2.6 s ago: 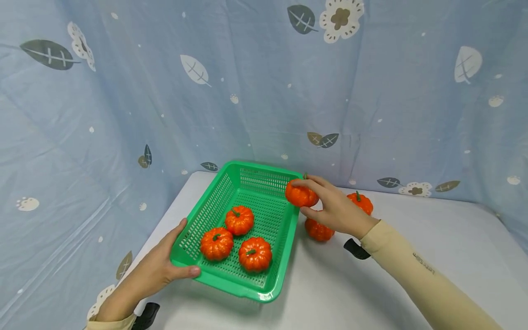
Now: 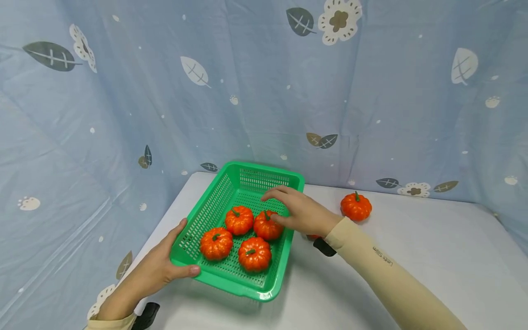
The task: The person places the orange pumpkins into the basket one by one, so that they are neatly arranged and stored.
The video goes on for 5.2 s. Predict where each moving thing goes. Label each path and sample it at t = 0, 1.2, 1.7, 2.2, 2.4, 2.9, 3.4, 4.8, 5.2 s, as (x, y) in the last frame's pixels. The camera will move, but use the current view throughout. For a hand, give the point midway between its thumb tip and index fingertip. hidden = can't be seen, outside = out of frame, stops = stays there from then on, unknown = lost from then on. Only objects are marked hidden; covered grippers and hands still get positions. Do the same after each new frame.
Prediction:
small orange pumpkin: (314, 236) (314, 236) (318, 227) (317, 225) (317, 218) (315, 198) (299, 188) (246, 179) (246, 184)
right hand: (264, 212) (316, 225) (315, 231) (313, 228) (314, 221) (313, 200) (297, 190) (242, 179) (240, 183)

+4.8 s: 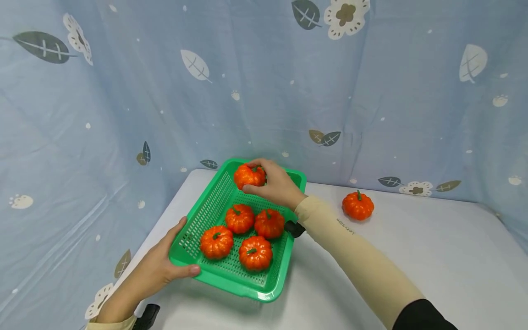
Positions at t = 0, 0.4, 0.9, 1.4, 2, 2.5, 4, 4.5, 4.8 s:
small orange pumpkin: (249, 178) (248, 183) (241, 194) (250, 190) (252, 198) (253, 197) stops
right hand: (243, 177) (241, 182) (233, 193) (242, 190) (244, 199) (245, 199) (252, 190) (282, 194) (293, 198)

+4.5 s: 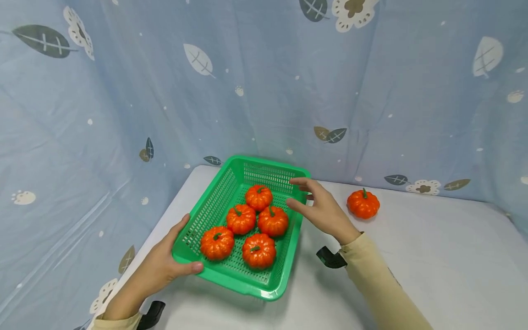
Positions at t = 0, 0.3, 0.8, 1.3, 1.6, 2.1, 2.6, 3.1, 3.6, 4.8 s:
small orange pumpkin: (363, 204) (363, 204) (363, 204) (363, 204) (363, 204) (363, 204) (363, 204) (363, 204) (365, 204) (351, 185)
right hand: (286, 192) (297, 197) (311, 201) (306, 204) (306, 205) (322, 199) (353, 192) (365, 199) (361, 205) (351, 186)

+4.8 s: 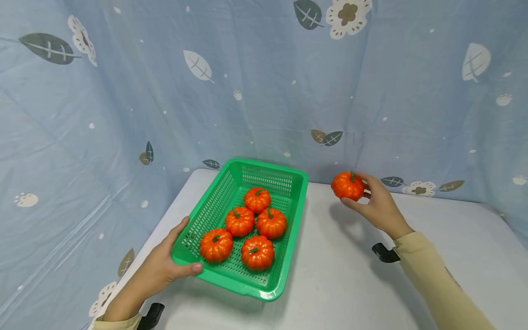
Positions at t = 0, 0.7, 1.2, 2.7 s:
small orange pumpkin: (347, 186) (295, 179) (278, 188) (277, 200)
right hand: (347, 187) (292, 180) (275, 189) (296, 197)

